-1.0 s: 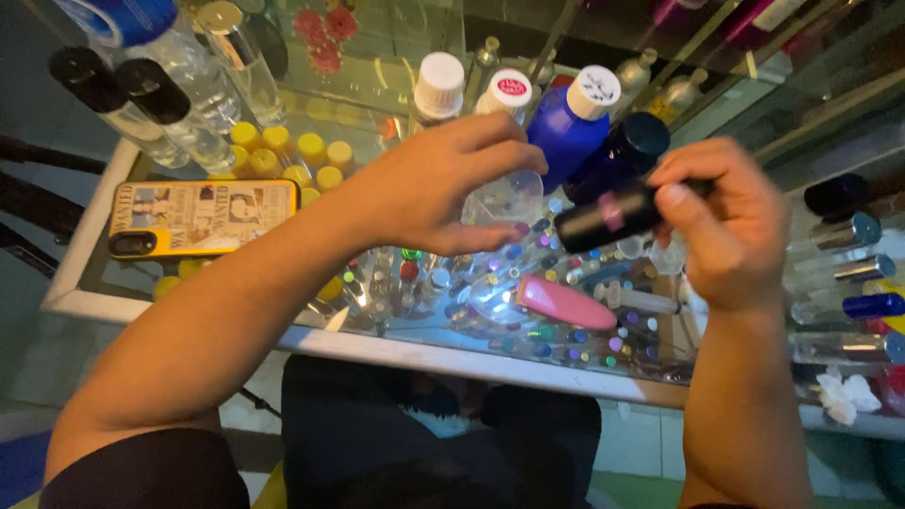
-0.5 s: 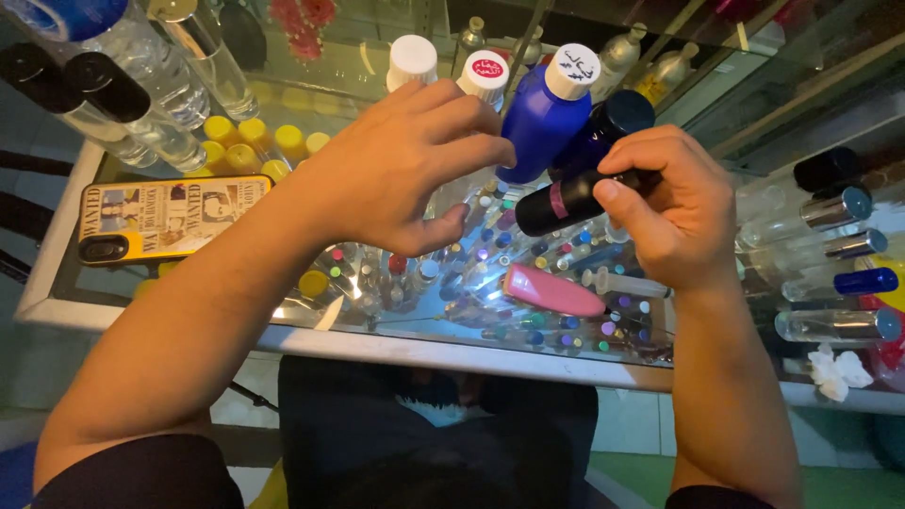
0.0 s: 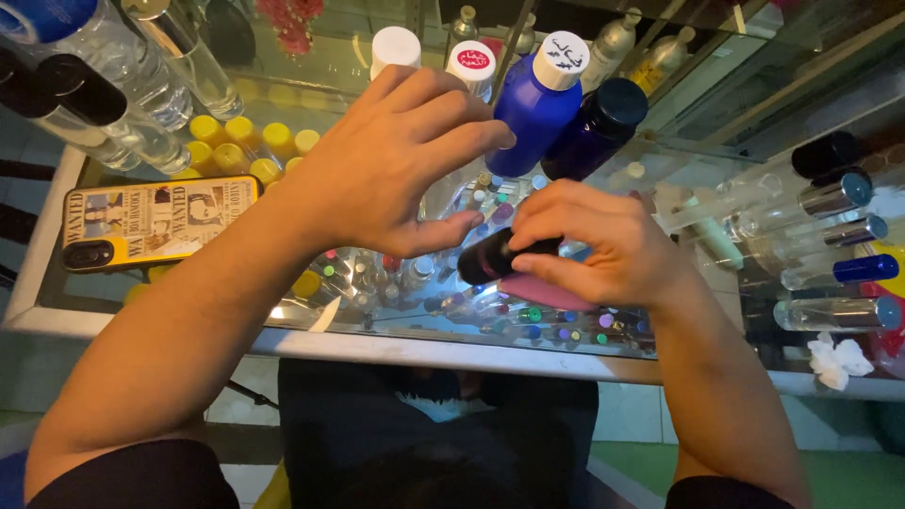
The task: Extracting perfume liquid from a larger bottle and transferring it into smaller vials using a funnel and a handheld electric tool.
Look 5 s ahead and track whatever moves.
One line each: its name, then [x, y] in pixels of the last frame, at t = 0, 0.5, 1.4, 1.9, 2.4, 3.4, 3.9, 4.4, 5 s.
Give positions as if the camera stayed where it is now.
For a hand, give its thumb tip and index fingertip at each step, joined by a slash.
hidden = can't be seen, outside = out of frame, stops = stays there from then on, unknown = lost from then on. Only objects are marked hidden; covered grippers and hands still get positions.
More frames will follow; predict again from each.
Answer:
small black bottle with pink label: [509, 253] [537, 257] [548, 242] [548, 233] [530, 234] [515, 238] [518, 233] [521, 231] [526, 226]
left hand: [477, 220]/[502, 140] [477, 212]/[502, 143] [482, 218]/[499, 148] [543, 297]/[556, 197] [537, 269]/[534, 213] [540, 275]/[534, 249] [534, 269]/[530, 239] [534, 266]/[532, 234] [513, 271]/[538, 224]
right hand: [517, 267]/[512, 242] [540, 254]/[542, 250] [550, 239]/[552, 220] [556, 233]/[574, 216] [563, 220]/[562, 202] [548, 246]/[543, 234] [545, 259]/[542, 192] [559, 214]/[550, 185] [584, 214]/[583, 179]

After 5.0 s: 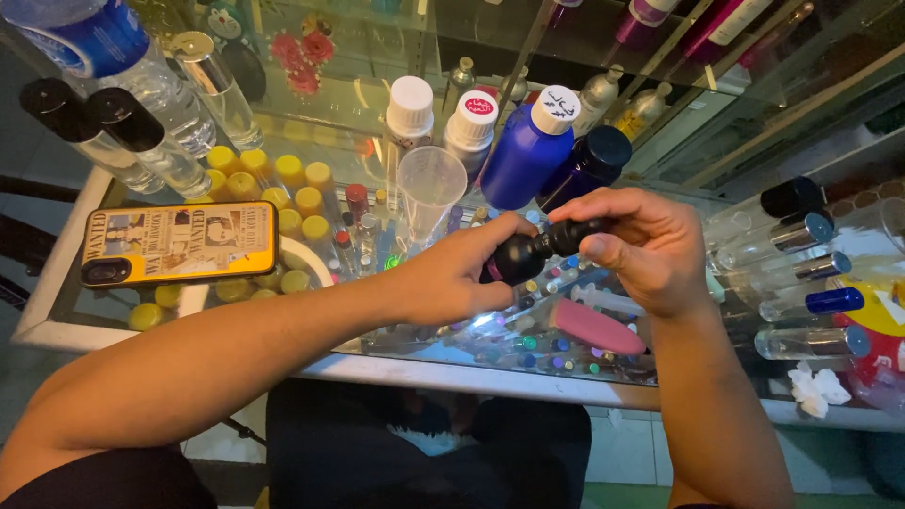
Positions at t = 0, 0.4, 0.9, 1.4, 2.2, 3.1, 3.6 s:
small black bottle with pink label: [526, 254] [528, 253] [528, 251] [531, 246] [525, 250] [531, 245] [570, 227]
left hand: [514, 296]/[537, 253] [516, 289]/[544, 243] [523, 287]/[546, 241] [528, 280]/[543, 221] [530, 297]/[536, 213] [466, 171]/[445, 116] [476, 203]/[460, 159]
right hand: [578, 244]/[577, 214] [576, 231]/[578, 216] [565, 233]/[570, 218] [566, 231]/[568, 212] [541, 252]/[548, 227] [548, 245]/[553, 223] [584, 212]/[593, 198]

